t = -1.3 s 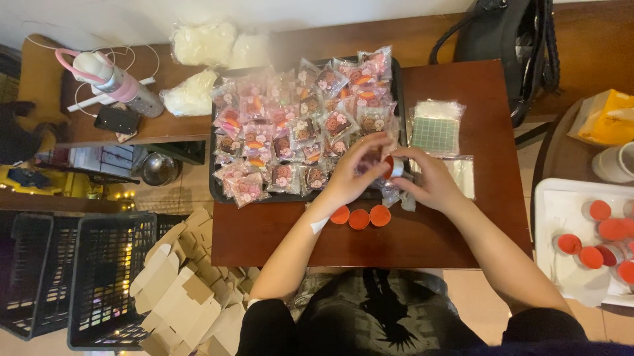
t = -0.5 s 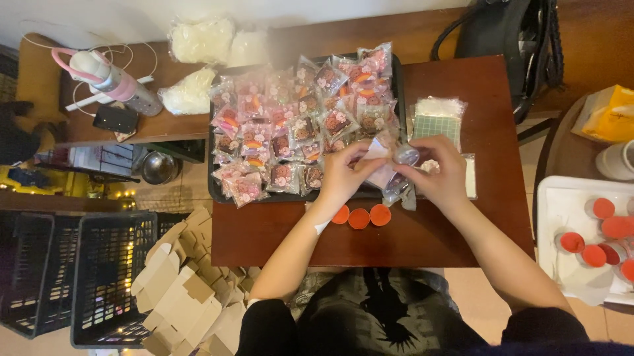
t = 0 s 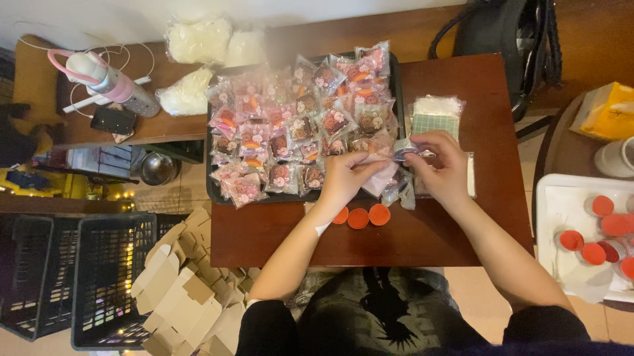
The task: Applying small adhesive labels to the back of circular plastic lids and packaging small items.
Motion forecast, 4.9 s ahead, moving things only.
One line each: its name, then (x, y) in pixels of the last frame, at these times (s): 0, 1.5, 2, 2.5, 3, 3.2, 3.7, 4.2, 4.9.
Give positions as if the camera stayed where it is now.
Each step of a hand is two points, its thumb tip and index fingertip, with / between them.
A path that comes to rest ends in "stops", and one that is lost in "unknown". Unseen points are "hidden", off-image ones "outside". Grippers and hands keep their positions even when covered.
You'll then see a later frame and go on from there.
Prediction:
red tealight candle in metal cup: (404, 151) (400, 156) (399, 161) (393, 164) (403, 154) (401, 156) (396, 163) hidden hidden
small pink printed plastic bag: (380, 168) (378, 171) (379, 173) (379, 174) (387, 171) (385, 171) (383, 167) (386, 163) (392, 162)
left hand: (380, 164)/(375, 164) (388, 170)/(379, 156) (390, 172)/(379, 154) (382, 161)/(386, 152) (388, 173)/(382, 138) (389, 172)/(381, 137) (395, 180)/(389, 140) (391, 171)/(388, 138) (382, 161)/(382, 141)
right hand: (407, 156)/(413, 138) (406, 162)/(412, 151) (405, 168)/(408, 155) (396, 174)/(402, 163) (408, 160)/(416, 152) (405, 163)/(415, 155) (402, 172)/(410, 161) (401, 176)/(396, 157) (416, 155)/(415, 140)

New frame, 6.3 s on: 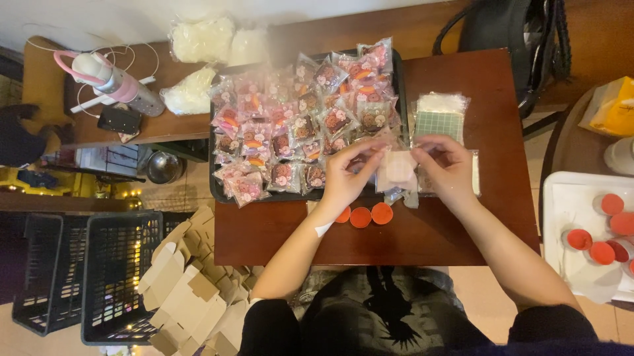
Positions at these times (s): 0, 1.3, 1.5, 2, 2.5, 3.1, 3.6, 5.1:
small pink printed plastic bag: (398, 166) (386, 157) (310, 103) (277, 100) stops
green checked plastic bag: hidden hidden hidden hidden (431, 118) (433, 127) (470, 108) (349, 144)
left hand: (380, 157)/(382, 144) (370, 160)/(367, 124) (302, 119)/(292, 98) (313, 141)/(310, 129) (404, 166)/(409, 149) (421, 158)/(423, 134) (427, 157)/(415, 144) (346, 135)/(344, 129)
right hand: (415, 154)/(415, 143) (414, 148)/(422, 129) (421, 145)/(423, 137) (413, 147)/(411, 139) (435, 134)/(432, 126) (440, 128)/(439, 120) (487, 103)/(485, 104) (387, 233)/(382, 211)

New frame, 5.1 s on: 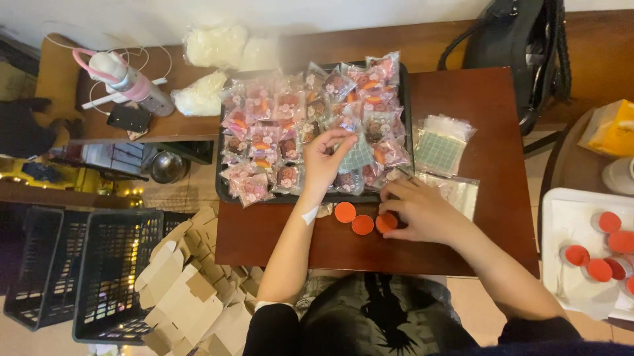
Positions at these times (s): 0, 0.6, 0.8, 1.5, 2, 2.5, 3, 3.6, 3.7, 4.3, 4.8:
green checked plastic bag: (355, 149) (355, 155) (359, 158) (357, 167) (358, 169) (356, 165) (354, 161) (357, 160) (355, 160) (362, 157) (364, 149)
red tealight candle in metal cup: (386, 222) (385, 180) (368, 139) (369, 146) (371, 147) (363, 138) (360, 141) (360, 149) (357, 148) hidden hidden
left hand: (352, 140)/(351, 134) (360, 143)/(356, 133) (360, 147)/(355, 131) (367, 163)/(359, 137) (373, 174)/(363, 149) (370, 164)/(357, 142) (369, 159)/(356, 133) (372, 161)/(359, 131) (369, 160)/(358, 131) (367, 151)/(356, 129) (351, 143)/(344, 118)
right hand: (388, 237)/(385, 215) (390, 197)/(379, 169) (374, 154)/(358, 127) (382, 155)/(364, 136) (378, 152)/(363, 138) (374, 143)/(364, 125) (372, 149)/(363, 131) (370, 156)/(359, 142) (365, 156)/(356, 143) (371, 146)/(362, 138) (372, 133)/(374, 113)

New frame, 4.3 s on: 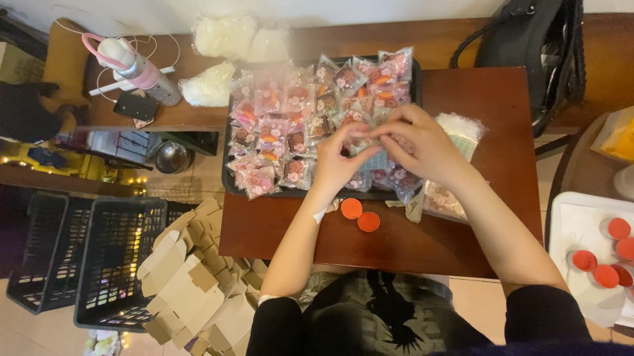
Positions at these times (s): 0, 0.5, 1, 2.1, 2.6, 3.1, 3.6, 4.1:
green checked plastic bag: (372, 155) (374, 148) (371, 148) (372, 149) (371, 137) (363, 95) stops
left hand: (377, 149)/(367, 126) (361, 141)/(355, 116) (364, 143)/(362, 130) (347, 134)/(358, 130) (355, 136)/(341, 107) (328, 124)/(321, 108) (334, 122)/(332, 109) (367, 142)/(372, 138)
right hand: (382, 144)/(374, 136) (384, 131)/(387, 111) (384, 130)/(379, 124) (393, 128)/(384, 131) (387, 132)/(386, 122) (381, 100)/(385, 100) (385, 175)/(384, 163) (444, 170)/(444, 159)

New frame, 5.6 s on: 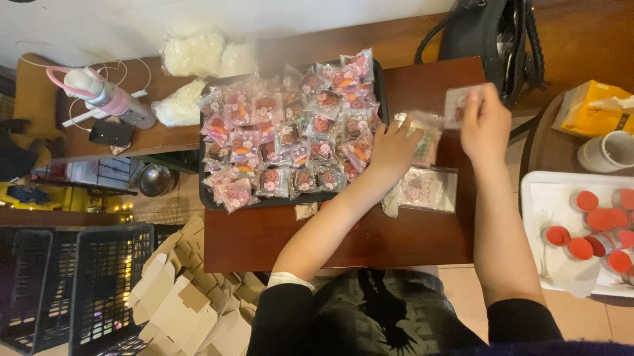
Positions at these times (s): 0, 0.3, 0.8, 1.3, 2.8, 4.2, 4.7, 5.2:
green checked plastic bag: (462, 107) (462, 106) (416, 121) (337, 149) (330, 158) (332, 151) (333, 157) (334, 158)
red tealight candle in metal cup: (348, 222) (348, 222) (348, 222) (348, 222) (354, 216) (361, 167) (363, 158) (361, 161)
left hand: (406, 145)/(420, 132) (407, 141)/(421, 128) (390, 136)/(401, 121) (327, 145)/(332, 139) (331, 170)/(328, 140) (341, 157)/(342, 155) (345, 164)/(346, 160) (348, 167)/(351, 161)
right hand: (472, 92)/(473, 101) (468, 94)/(468, 99) (425, 116)/(429, 118) (348, 183)/(355, 172) (353, 229)/(346, 209) (356, 180)/(360, 155) (362, 171)/(372, 151) (363, 175)/(372, 153)

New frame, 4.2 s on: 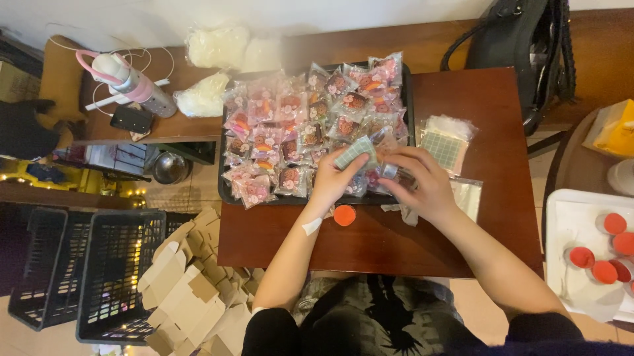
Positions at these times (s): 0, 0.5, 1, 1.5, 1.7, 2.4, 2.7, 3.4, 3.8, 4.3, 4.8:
green checked plastic bag: (357, 152) (358, 158) (359, 159) (360, 162) (361, 163) (363, 165) (381, 163) (384, 167) stops
left hand: (364, 159)/(365, 156) (368, 166)/(369, 162) (371, 169)/(374, 163) (372, 171)/(377, 161) (374, 171)/(378, 163) (376, 173)/(378, 161) (371, 163)/(374, 150) (365, 159)/(364, 159) (367, 162)/(367, 152) (365, 159)/(370, 149) (363, 157)/(367, 151)
right hand: (381, 184)/(388, 159) (388, 175)/(401, 155) (387, 179)/(400, 157) (387, 178)/(395, 156) (386, 181)/(385, 159) (381, 184)/(386, 170) (397, 168)/(413, 144) (405, 159)/(412, 148) (404, 160)/(409, 146) (405, 159)/(406, 145) (405, 164)/(404, 162)

